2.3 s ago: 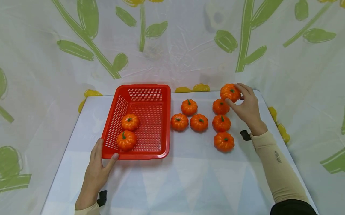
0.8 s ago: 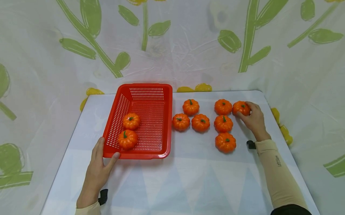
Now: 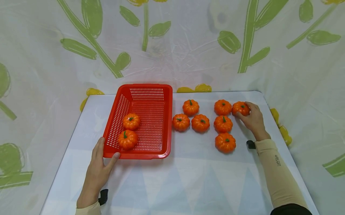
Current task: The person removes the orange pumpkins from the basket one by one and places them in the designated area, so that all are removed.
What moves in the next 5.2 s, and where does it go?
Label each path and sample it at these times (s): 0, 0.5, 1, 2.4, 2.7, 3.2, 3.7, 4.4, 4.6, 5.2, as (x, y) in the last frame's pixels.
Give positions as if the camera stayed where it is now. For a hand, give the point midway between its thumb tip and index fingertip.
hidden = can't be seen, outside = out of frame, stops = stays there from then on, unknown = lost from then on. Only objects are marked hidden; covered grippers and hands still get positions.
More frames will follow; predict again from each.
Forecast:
right hand: (241, 108) (241, 107) (240, 103) (198, 95) (183, 97) (161, 96) (138, 94) (125, 101) (125, 106) (126, 115)

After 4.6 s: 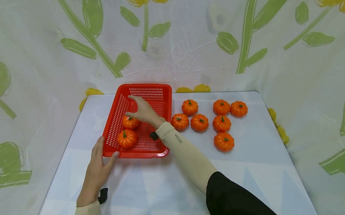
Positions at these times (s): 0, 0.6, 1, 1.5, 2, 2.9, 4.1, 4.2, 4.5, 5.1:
small orange pumpkin: (131, 122) (131, 122) (131, 121) (131, 121) (131, 121) (131, 120) (128, 111) (128, 110) (129, 107) (144, 102)
right hand: (125, 105) (126, 115) (125, 118) (125, 120) (126, 121) (125, 120) (123, 110) (123, 110) (125, 107) (140, 101)

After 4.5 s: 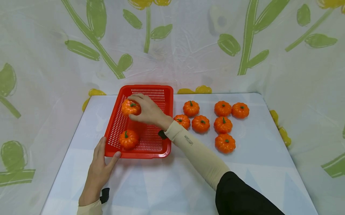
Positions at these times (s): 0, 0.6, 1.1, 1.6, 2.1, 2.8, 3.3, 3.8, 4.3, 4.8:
small orange pumpkin: (131, 108) (145, 102) (167, 102) (190, 104) (214, 108) (243, 117) (243, 124) stops
right hand: (127, 107) (141, 102) (163, 101) (189, 104) (212, 108) (243, 118) (243, 123) (243, 126) stops

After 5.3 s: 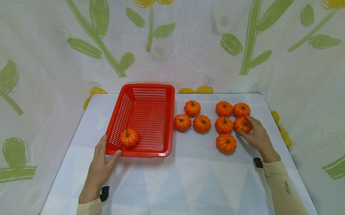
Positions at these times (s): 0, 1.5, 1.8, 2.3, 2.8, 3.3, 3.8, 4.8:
right hand: (242, 124) (210, 110) (196, 109) (171, 108) (146, 109) (121, 108) (114, 115) (123, 133)

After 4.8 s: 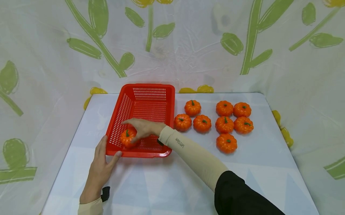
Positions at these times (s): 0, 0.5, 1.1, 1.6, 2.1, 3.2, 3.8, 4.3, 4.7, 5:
small orange pumpkin: (130, 138) (129, 139) (129, 138) (130, 136) (132, 128) (150, 115) (166, 112) (182, 112) (200, 109) (214, 109)
right hand: (123, 134) (126, 139) (126, 138) (127, 135) (129, 128) (148, 115) (164, 112) (182, 112) (200, 109) (214, 109)

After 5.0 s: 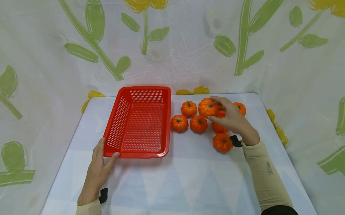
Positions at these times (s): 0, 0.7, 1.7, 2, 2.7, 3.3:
small orange pumpkin: (209, 108) (232, 117) (243, 137) (243, 141) stops
right hand: (208, 108) (232, 118) (245, 137) (245, 141) (243, 140) (232, 105)

